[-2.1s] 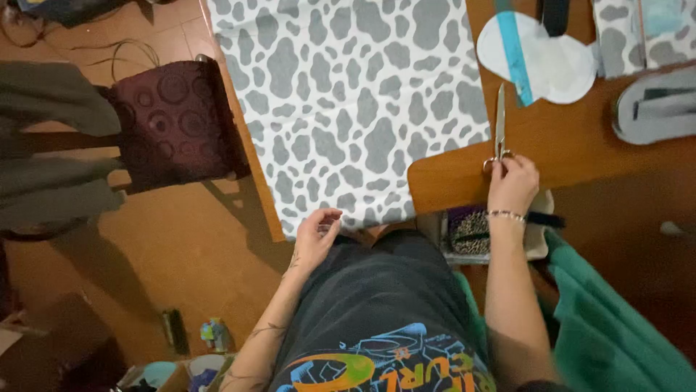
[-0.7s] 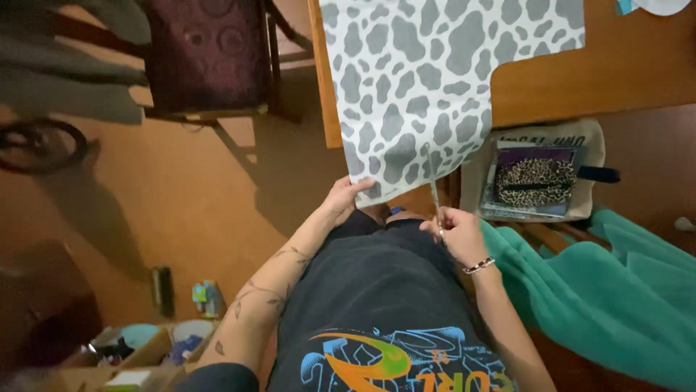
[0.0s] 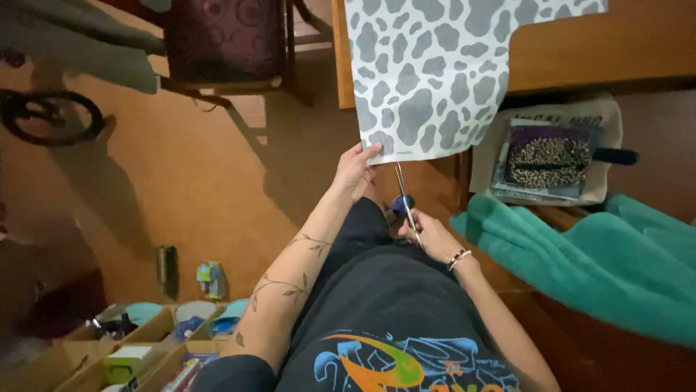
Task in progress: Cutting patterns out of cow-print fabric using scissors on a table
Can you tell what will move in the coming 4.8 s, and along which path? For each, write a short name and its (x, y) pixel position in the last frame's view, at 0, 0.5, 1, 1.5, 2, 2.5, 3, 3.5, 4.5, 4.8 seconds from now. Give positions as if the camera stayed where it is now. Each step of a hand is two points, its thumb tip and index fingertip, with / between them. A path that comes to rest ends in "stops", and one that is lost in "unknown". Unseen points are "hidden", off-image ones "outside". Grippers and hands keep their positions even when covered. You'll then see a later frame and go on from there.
metal scissors: (407, 207) (398, 201) (400, 205) (402, 207) (402, 205) (398, 185) (397, 184) (395, 173) (401, 169) (402, 159)
large cow-print fabric sheet: (435, 65) (433, 81) (434, 104) (437, 110) (436, 110) (435, 108) (437, 111) (437, 112) (435, 101) (435, 95)
left hand: (384, 143)/(381, 139) (387, 158)/(382, 152) (392, 166)/(390, 165) (393, 169)/(391, 168) (392, 169)/(389, 167) (391, 169)/(389, 165) (393, 171)/(390, 166) (390, 172)/(387, 167) (381, 140)/(364, 102) (376, 142)/(379, 103)
right hand: (394, 229)/(404, 230) (380, 216)/(391, 221) (385, 228)/(393, 236) (385, 232)/(402, 246) (383, 231)/(403, 247) (380, 203)/(393, 218) (379, 201)/(397, 221) (377, 189)/(390, 208) (402, 192)/(402, 197) (406, 184)/(428, 184)

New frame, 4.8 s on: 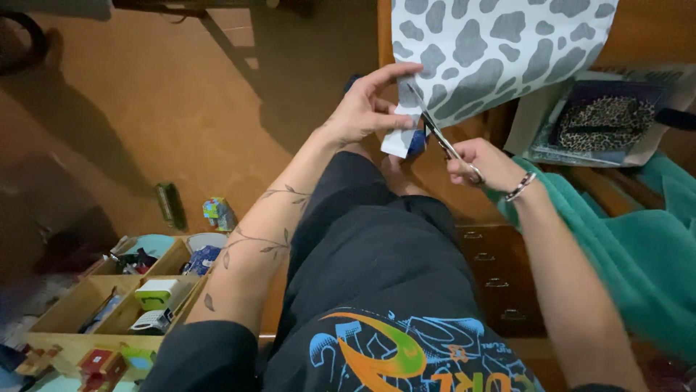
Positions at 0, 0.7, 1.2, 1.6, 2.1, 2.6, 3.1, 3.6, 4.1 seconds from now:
metal scissors: (438, 133) (466, 125) (469, 127) (472, 126) (469, 126) (456, 129) (496, 92) (620, 45) outside
large cow-print fabric sheet: (495, 52) (511, 10) (512, 12) (515, 13) (514, 13) (521, 11) outside outside outside
small cow-print fabric rectangle: hidden hidden hidden hidden hidden (411, 123) (420, 125) (577, 48) outside
left hand: (414, 125)/(422, 70) (412, 120)/(435, 91) (415, 127)/(439, 97) (417, 127)/(440, 95) (418, 127)/(440, 98) (414, 133)/(440, 97) (407, 116)/(428, 68) (428, 40)/outside (421, 46)/(442, 34)
right hand: (441, 164)/(467, 167) (476, 162)/(517, 130) (482, 166)/(525, 128) (484, 166)/(527, 130) (481, 165)/(526, 129) (466, 168)/(503, 150) (436, 148)/(456, 140) (529, 53)/(546, 70) outside

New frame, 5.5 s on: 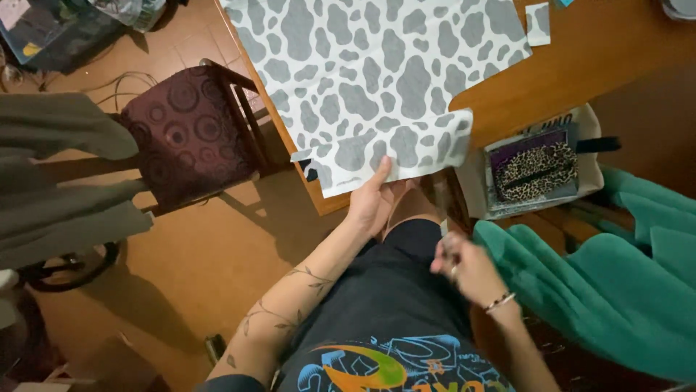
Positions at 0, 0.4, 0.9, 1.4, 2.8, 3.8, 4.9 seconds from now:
metal scissors: (445, 229) (421, 228) (461, 155) (406, 138) (414, 123) (272, 156) (285, 139)
large cow-print fabric sheet: (381, 87) (375, 76) outside outside (346, 13) (319, 31) (323, 46)
left hand: (383, 155)/(399, 154) (378, 158)/(387, 157) (374, 56)/(373, 14) (313, 96)/(312, 97) (281, 64)/(308, 40) (300, 30)/(326, 14) (297, 101)/(313, 107)
right hand: (427, 264)/(436, 259) (403, 258)/(412, 248) (432, 193)/(427, 169) (386, 124)/(373, 133) (383, 100)/(399, 102) (247, 152)/(250, 157) (246, 131)/(260, 146)

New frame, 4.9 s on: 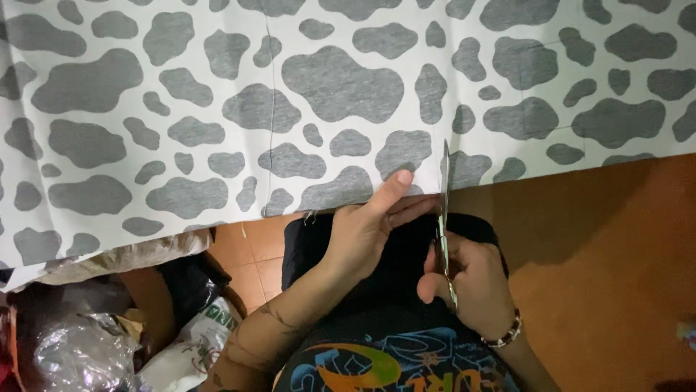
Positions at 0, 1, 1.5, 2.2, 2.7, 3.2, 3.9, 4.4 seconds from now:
metal scissors: (444, 229) (445, 226) (446, 230) (444, 207) (442, 214) (419, 261) (438, 207) (434, 212)
large cow-print fabric sheet: (332, 103) (331, 109) (331, 112) (320, 116) (323, 121) (352, 124) (339, 106) (340, 105)
left hand: (407, 178)/(413, 160) (411, 179)/(420, 170) (411, 183)/(420, 168) (410, 192)/(419, 183) (406, 202)/(401, 184) (377, 210)/(375, 181) (375, 213)/(373, 184) (373, 214)/(369, 190)
right hand: (421, 289)/(433, 275) (407, 279)/(441, 281) (409, 276)/(444, 281) (412, 264)/(437, 255) (401, 261)/(432, 267) (390, 314)/(396, 306) (393, 245)/(403, 217) (382, 246)/(400, 241)

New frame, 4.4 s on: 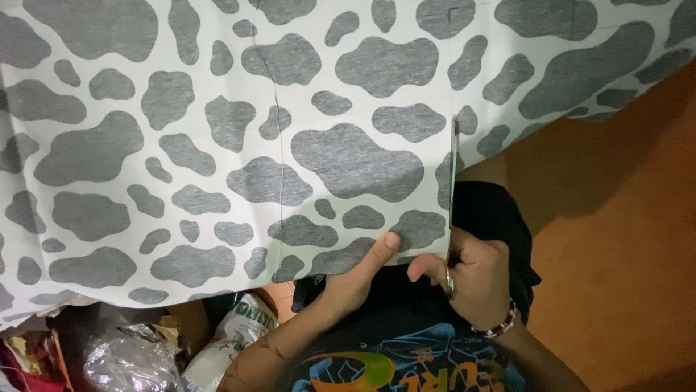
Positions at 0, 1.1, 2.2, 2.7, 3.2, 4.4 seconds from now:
metal scissors: (452, 212) (453, 180) (452, 130) (455, 97) (452, 89) (494, 84)
large cow-print fabric sheet: (315, 136) (298, 124) (282, 115) (269, 111) (272, 112) (182, 19)
left hand: (389, 238)/(377, 208) (395, 233)/(384, 225) (392, 224)/(384, 208) (394, 223)/(385, 207) (392, 227)/(374, 213) outside
right hand: (410, 269)/(427, 251) (410, 231)/(429, 238) (404, 194)/(431, 200) (406, 167)/(440, 174) (418, 168)/(458, 176) (488, 92)/(482, 106)

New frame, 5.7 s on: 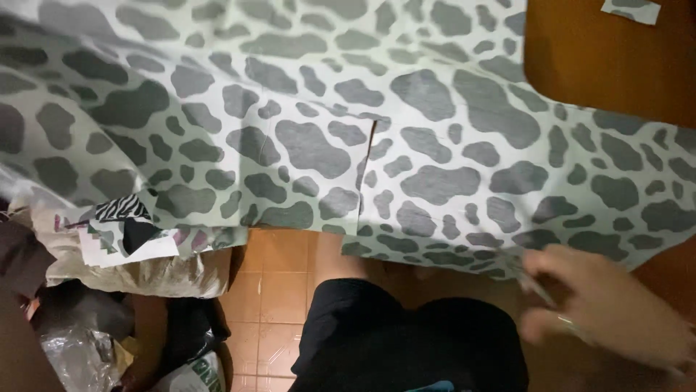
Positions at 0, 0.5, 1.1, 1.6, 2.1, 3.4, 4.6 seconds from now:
metal scissors: (538, 292) (577, 130) (615, 220) (456, 328) (472, 306) (470, 292) (460, 282)
large cow-print fabric sheet: (337, 131) (348, 134) (360, 147) (386, 166) (399, 179) (399, 189) (390, 195)
left hand: (60, 115)/(60, 117) (93, 183)/(86, 167) (343, 156)/(361, 131) (414, 224)/(429, 259) (433, 241)/(438, 231) (437, 245)/(444, 251) (427, 254)/(428, 243)
right hand: (510, 320)/(533, 289) (534, 167)/(571, 135) (596, 233)/(599, 181) (441, 376)/(445, 350) (461, 350)/(457, 340) (442, 341)/(461, 342) (439, 327)/(450, 331)

